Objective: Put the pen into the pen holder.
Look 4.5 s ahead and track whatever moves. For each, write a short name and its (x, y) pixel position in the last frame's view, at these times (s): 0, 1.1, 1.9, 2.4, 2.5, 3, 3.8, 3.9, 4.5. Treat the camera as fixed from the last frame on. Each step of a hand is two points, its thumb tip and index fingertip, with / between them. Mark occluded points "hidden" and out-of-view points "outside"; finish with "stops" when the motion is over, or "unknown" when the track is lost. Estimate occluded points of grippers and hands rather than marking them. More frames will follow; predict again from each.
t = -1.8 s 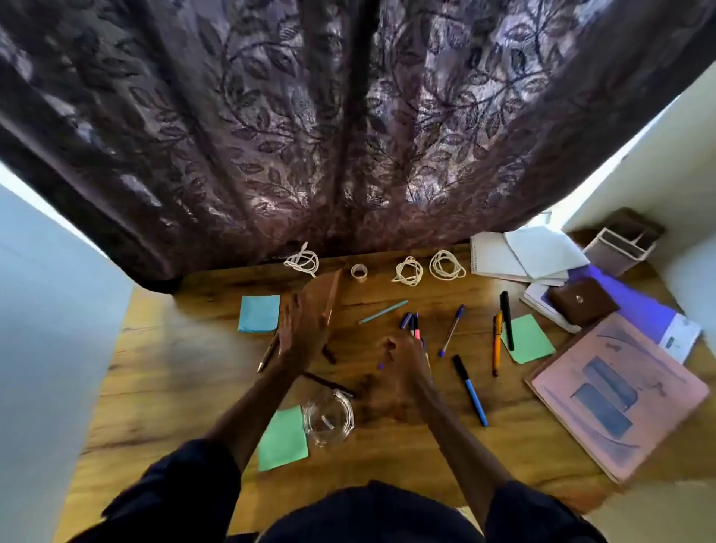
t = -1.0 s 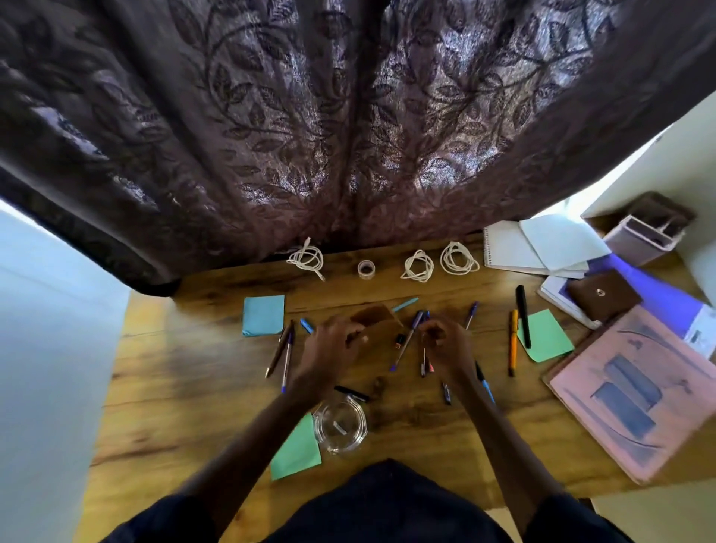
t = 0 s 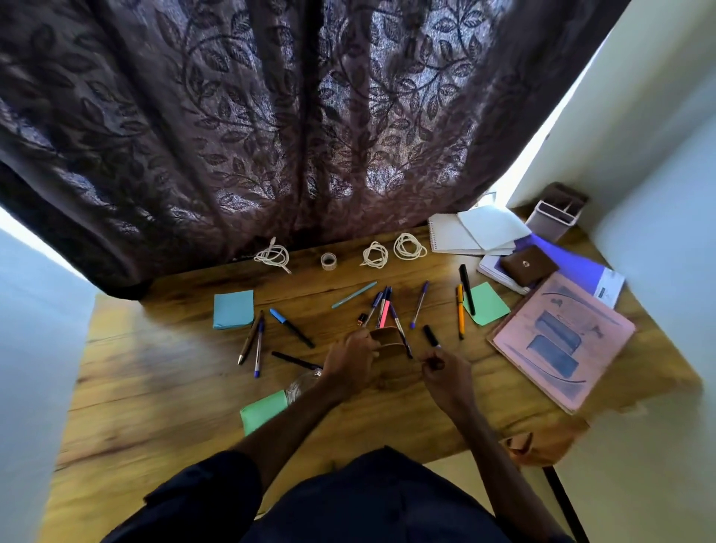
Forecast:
white paper napkin: (492, 226) (492, 226) (492, 226) (492, 226) (485, 222) (486, 218) (463, 226) (464, 229) (429, 267)
left hand: (378, 347)/(383, 339) (341, 357)/(341, 359) (436, 260)/(433, 258) (475, 249)/(485, 231) (476, 253)/(484, 240) (475, 258)/(481, 242) (444, 238)/(443, 237) (437, 247)/(436, 249) (394, 280)/(392, 282)
right hand: (426, 367)/(418, 361) (395, 355)/(395, 323) (467, 259)/(472, 247) (504, 225)/(507, 217) (501, 222)/(510, 212) (499, 215)/(510, 202) (485, 219)/(482, 215) (485, 226)/(480, 220) (456, 240)/(457, 241)

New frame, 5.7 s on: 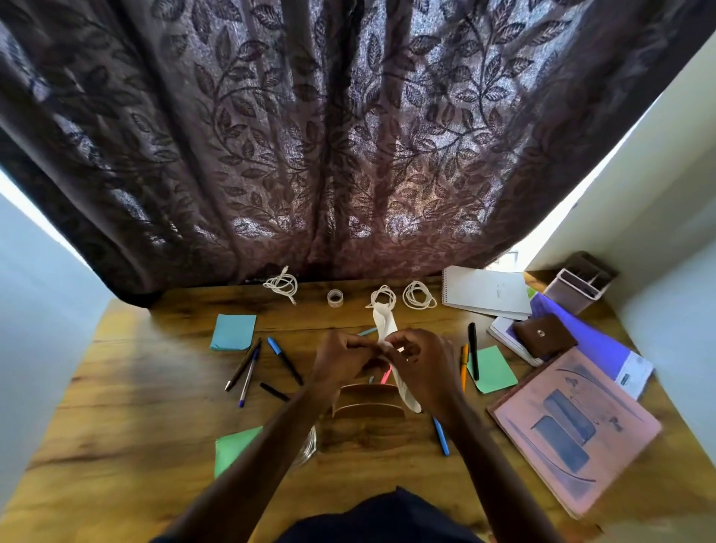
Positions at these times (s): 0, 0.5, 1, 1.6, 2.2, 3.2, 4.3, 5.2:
brown wooden napkin holder: (368, 402) (368, 402) (368, 402) (368, 402) (368, 402) (352, 406) (249, 368) (121, 343)
white paper napkin: (393, 353) (377, 341) (390, 379) (384, 360) (366, 393) (370, 377) (209, 370) (80, 337)
left hand: (386, 349)/(384, 347) (372, 343)/(378, 349) (375, 327)/(379, 329) (380, 354)/(380, 347) (346, 422)/(346, 378) (356, 401)/(330, 370) (224, 405)/(219, 383) (98, 363)/(72, 350)
right hand: (381, 345)/(386, 343) (377, 361)/(378, 348) (390, 358)/(384, 350) (382, 363)/(383, 343) (381, 392)/(373, 383) (366, 397)/(380, 369) (229, 372)/(230, 382) (180, 354)/(181, 360)

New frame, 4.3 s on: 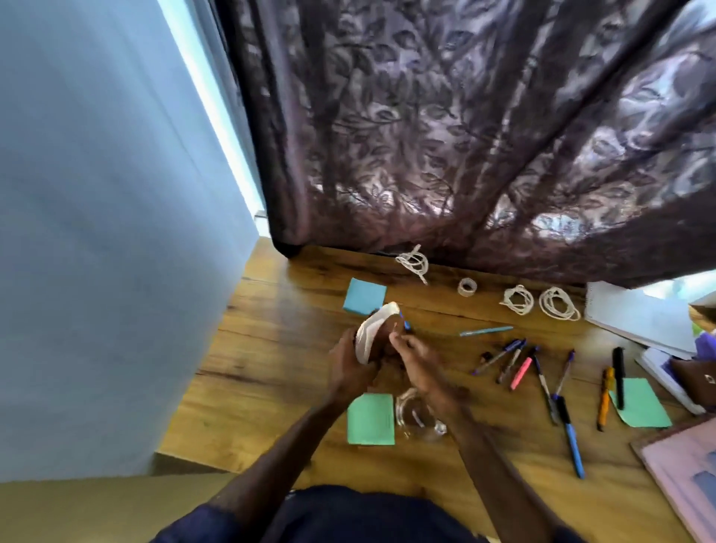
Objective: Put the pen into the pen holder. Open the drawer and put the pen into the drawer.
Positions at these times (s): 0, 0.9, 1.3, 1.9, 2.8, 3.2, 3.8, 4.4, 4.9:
brown wooden napkin holder: (384, 335) (259, 281) (264, 276) (263, 285) stops
white paper napkin: (370, 329) (252, 274) (256, 271) (247, 283) stops
left hand: (381, 365)/(371, 343) (259, 297)/(239, 281) (261, 291)/(242, 275) (321, 343)/(306, 313) outside/(586, 536) outside outside outside outside
right hand: (389, 335)/(386, 344) (336, 307)/(334, 312) (343, 315)/(341, 320) (411, 357)/(408, 356) outside outside outside outside outside

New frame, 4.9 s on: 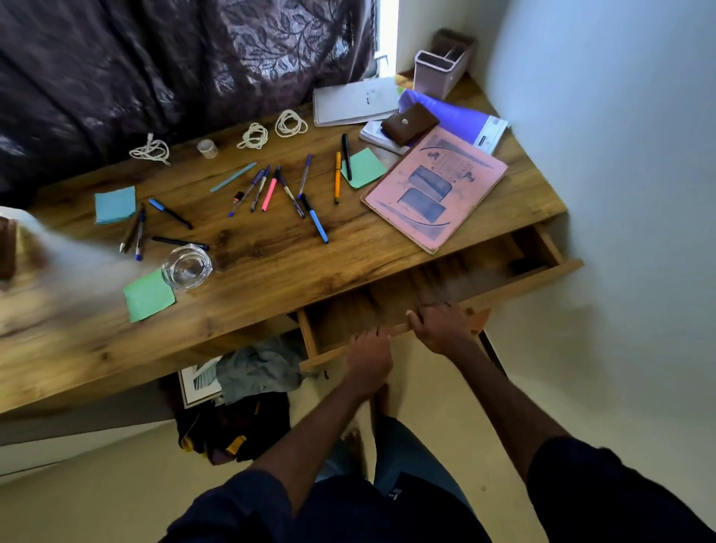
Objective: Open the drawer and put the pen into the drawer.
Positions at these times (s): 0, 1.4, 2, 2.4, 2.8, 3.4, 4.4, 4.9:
wooden desk drawer: (436, 293) (470, 374) (460, 358) stops
small dark USB drive: (237, 197) (237, 197) (237, 197) (237, 197) (237, 197) (235, 200) (339, 333) (350, 354)
left hand: (387, 340)/(389, 333) (442, 524)/(433, 520) (219, 366)/(224, 365) (176, 306)/(181, 296) (206, 257)/(211, 243) (228, 255)/(228, 238) (269, 318)/(287, 306) (305, 353)/(316, 343)
right hand: (410, 311)/(423, 322) (480, 491)/(491, 484) (289, 370)/(292, 368) (238, 289)/(241, 287) (235, 221)/(235, 222) (236, 195)/(235, 196) (331, 336)/(337, 338) (346, 354)/(352, 359)

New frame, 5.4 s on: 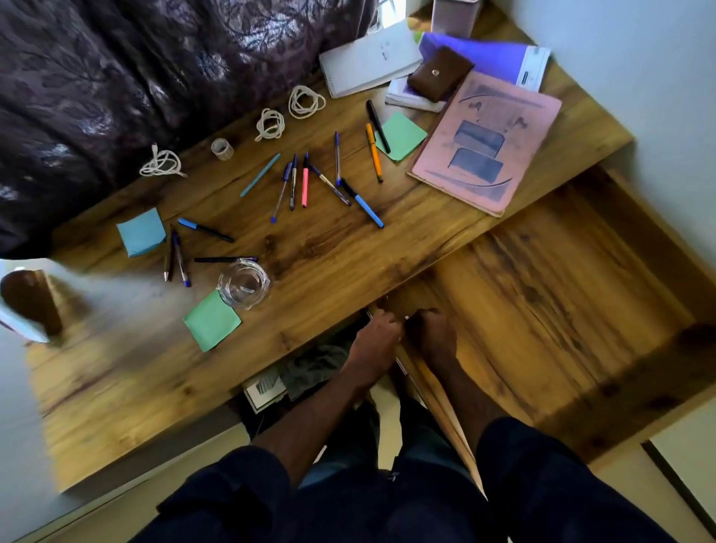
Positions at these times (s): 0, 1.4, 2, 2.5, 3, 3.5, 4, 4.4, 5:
small dark USB drive: (408, 320) (442, 350) hidden hidden hidden hidden hidden hidden hidden
clear glass ashtray: (243, 284) (243, 284) (243, 284) (243, 284) (245, 280) (192, 268) (87, 338) (57, 379) (54, 389)
left hand: (396, 336)/(400, 336) (398, 333)/(400, 336) (388, 337)/(393, 340) (280, 305)/(291, 294) (202, 298)/(200, 295) (172, 274)/(176, 278) (67, 356)/(80, 372) (38, 400)/(38, 417) (27, 405)/(34, 422)
right hand: (411, 326)/(415, 327) (441, 355)/(446, 358) (417, 320)/(422, 317) (312, 293)/(315, 292) (250, 275)/(267, 275) (173, 252)/(183, 247) (100, 308)/(114, 303) (95, 327)/(100, 324) (142, 319)/(140, 319)

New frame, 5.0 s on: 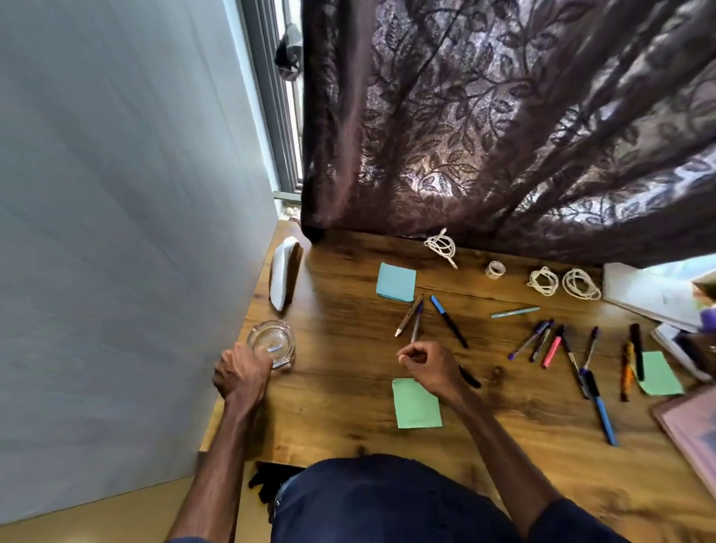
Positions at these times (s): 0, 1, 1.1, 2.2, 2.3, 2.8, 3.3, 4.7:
brown pen with silver tip: (407, 318) (407, 318) (407, 318) (514, 359) (541, 392) outside outside outside
blue-capped ballpoint pen: (416, 325) (416, 325) (416, 325) (519, 390) (546, 418) outside outside hidden
left hand: (260, 349)/(247, 365) (379, 332)/(380, 339) (381, 327)/(383, 335) (512, 353)/(512, 352) (540, 385)/(538, 385) outside outside outside
right hand: (400, 358)/(398, 357) (438, 321)/(445, 328) (424, 309)/(436, 312) (528, 387)/(523, 388) (554, 413)/(546, 413) outside outside outside

